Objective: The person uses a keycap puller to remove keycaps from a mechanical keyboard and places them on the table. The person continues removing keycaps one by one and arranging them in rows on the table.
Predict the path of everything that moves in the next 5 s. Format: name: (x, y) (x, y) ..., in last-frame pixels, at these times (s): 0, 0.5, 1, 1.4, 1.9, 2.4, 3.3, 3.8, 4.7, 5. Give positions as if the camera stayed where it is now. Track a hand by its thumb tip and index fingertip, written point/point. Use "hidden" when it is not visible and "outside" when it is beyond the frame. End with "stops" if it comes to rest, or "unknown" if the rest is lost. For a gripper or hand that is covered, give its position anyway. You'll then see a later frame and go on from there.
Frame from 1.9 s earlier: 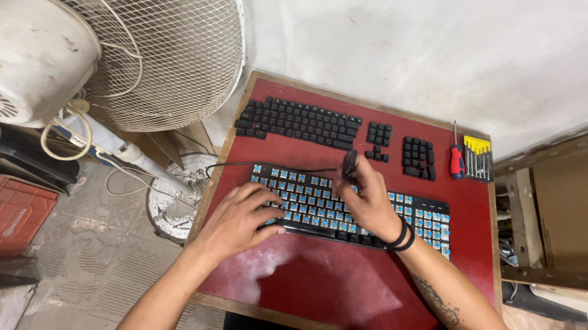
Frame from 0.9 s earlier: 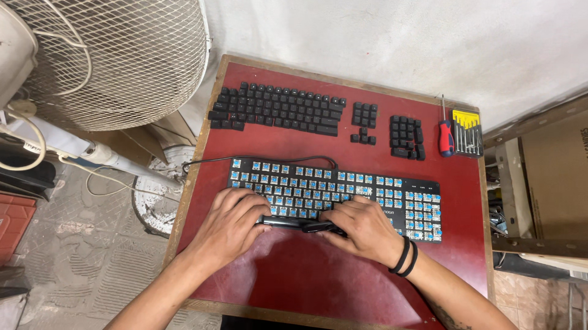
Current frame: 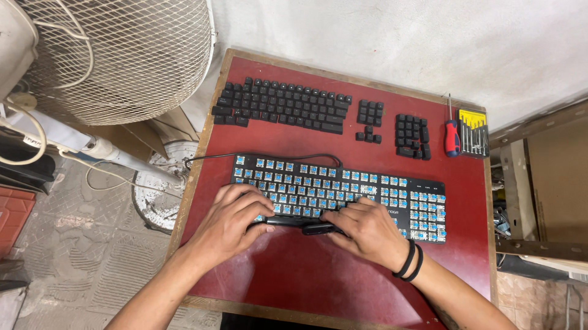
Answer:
black keycap puller: (321, 228) (335, 221) (335, 204) (350, 178) (346, 180) (345, 180) (371, 170) (362, 213) (369, 209) (380, 195)
black spacebar keycap: (292, 220) (296, 216) (298, 197) (272, 134) (277, 133) (275, 127) stops
left hand: (273, 227)/(269, 216) (277, 220)/(272, 211) (276, 205)/(277, 193) (251, 136)/(252, 128) (259, 135)/(259, 130) (258, 128)/(257, 123) (298, 173)/(298, 168) (325, 219)/(323, 216) (325, 228)/(325, 214) (342, 228)/(336, 209)
right hand: (324, 231)/(324, 219) (332, 222)/(329, 215) (336, 207)/(331, 194) (353, 188)/(353, 170) (352, 191)/(350, 175) (351, 190)/(348, 174) (379, 186)/(371, 171) (354, 221)/(349, 209) (358, 215)/(350, 211) (370, 204)/(368, 196)

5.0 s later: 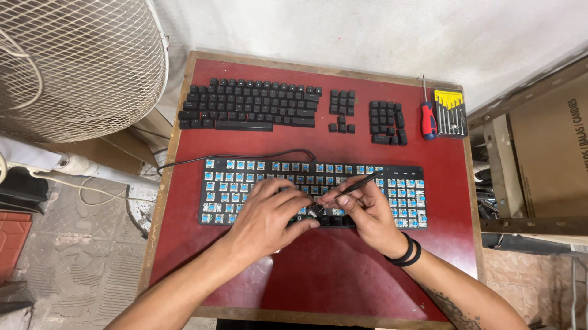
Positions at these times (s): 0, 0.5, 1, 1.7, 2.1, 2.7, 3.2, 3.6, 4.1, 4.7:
black keycap puller: (351, 188) (356, 192) (367, 179) (362, 180) (362, 180) (358, 180) (361, 173) (373, 165) stops
small black keycap: (315, 211) (317, 211) (330, 195) (328, 196) (328, 196) (322, 200) (327, 201) (286, 146) (284, 139) (278, 130)
left hand: (316, 224)/(309, 206) (314, 220)/(309, 211) (308, 229)/(312, 221) (310, 225)/(305, 224) (302, 219)/(302, 226) (312, 211)/(309, 202) (328, 206)/(320, 203) (282, 153)/(280, 144) (277, 145)/(276, 134) (275, 134)/(275, 127)
right hand: (342, 197)/(340, 189) (345, 198)/(342, 191) (357, 185)/(356, 179) (353, 186)/(350, 181) (353, 187)/(352, 181) (349, 188)/(346, 182) (348, 186)/(344, 176) (362, 174)/(358, 167) (361, 178)/(356, 170) (361, 180)/(354, 172)

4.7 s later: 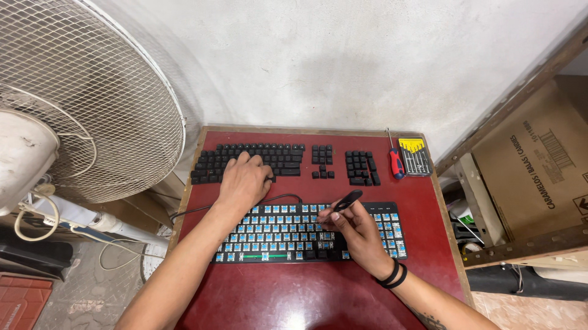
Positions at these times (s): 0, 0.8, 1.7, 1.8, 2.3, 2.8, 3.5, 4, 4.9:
black keycap puller: (344, 204) (318, 234) (329, 232) (331, 223) (337, 217) (351, 204) (346, 206) (344, 207) (335, 212)
small black keycap: (310, 254) (310, 254) (309, 248) (313, 246) (312, 245) (324, 230) (318, 234) (317, 232) (308, 238)
left hand: (268, 183)/(268, 178) (295, 243)/(294, 243) (294, 255)/(295, 247) (297, 256)/(297, 245) (311, 250)/(306, 241) (311, 260)/(309, 252) (311, 255)/(307, 251) (310, 251)/(299, 256) (307, 242)/(307, 235)
right hand: (335, 214)/(330, 207) (312, 245)/(308, 235) (321, 238)/(313, 236) (323, 234)/(317, 231) (328, 227)/(325, 219) (343, 212)/(343, 204) (335, 215)/(333, 209) (334, 216)/(332, 208) (326, 224)/(324, 216)

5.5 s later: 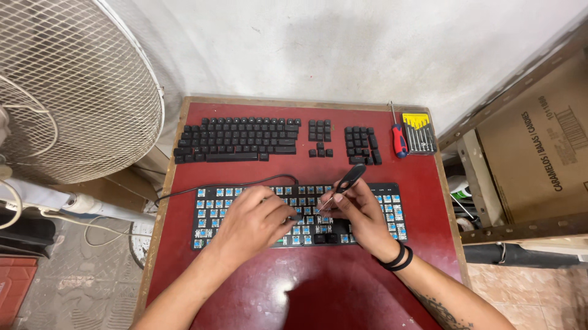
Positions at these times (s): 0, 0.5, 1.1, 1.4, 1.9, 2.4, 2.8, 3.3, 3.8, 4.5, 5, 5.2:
black keycap puller: (345, 183) (347, 179) (344, 182) (346, 182) (327, 213) (324, 236) (328, 237) (348, 208) (350, 202) (360, 195) stops
small black keycap: (296, 217) (277, 164) (272, 157) stops
small black keycap: (320, 238) (320, 238) (320, 238) (320, 238) (320, 238) (320, 237) (320, 236) (320, 234) (316, 230) (283, 163) (286, 163) (284, 159)
left hand: (297, 220)/(288, 215) (272, 168)/(272, 161) (271, 163)/(272, 158) (274, 168)/(274, 161) (309, 231)/(302, 228) (305, 228)/(301, 229) (304, 227)/(302, 229) (315, 233)/(318, 224) (313, 233)/(308, 228) (284, 169)/(279, 161) (286, 168)/(283, 160) (286, 164)/(283, 157)
right hand: (337, 195)/(333, 189) (338, 193)/(334, 185) (335, 194)/(333, 186) (338, 193)/(334, 185) (322, 226)/(317, 214) (321, 236)/(312, 233) (324, 235)/(315, 236) (340, 218)/(335, 211) (342, 215)/(336, 208) (352, 206)/(348, 202) stops

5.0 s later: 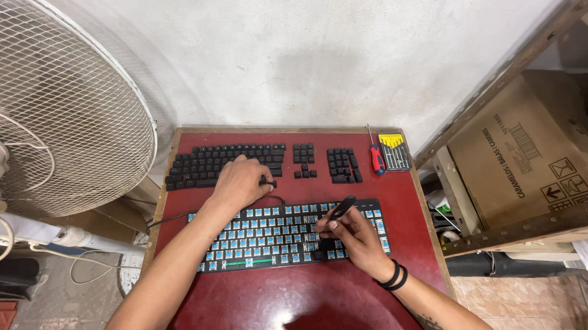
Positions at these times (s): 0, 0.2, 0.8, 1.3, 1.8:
black keycap puller: (339, 211) (340, 211) (340, 215) (321, 241) (321, 255)
left hand: (272, 189)/(270, 182) (273, 185)/(269, 179) (296, 227)/(295, 223) (304, 260)/(298, 250) (302, 261)/(299, 249)
right hand: (332, 223)/(327, 219) (334, 222)/(328, 218) (336, 224)/(331, 218) (319, 248)/(311, 241) (321, 251)/(311, 253)

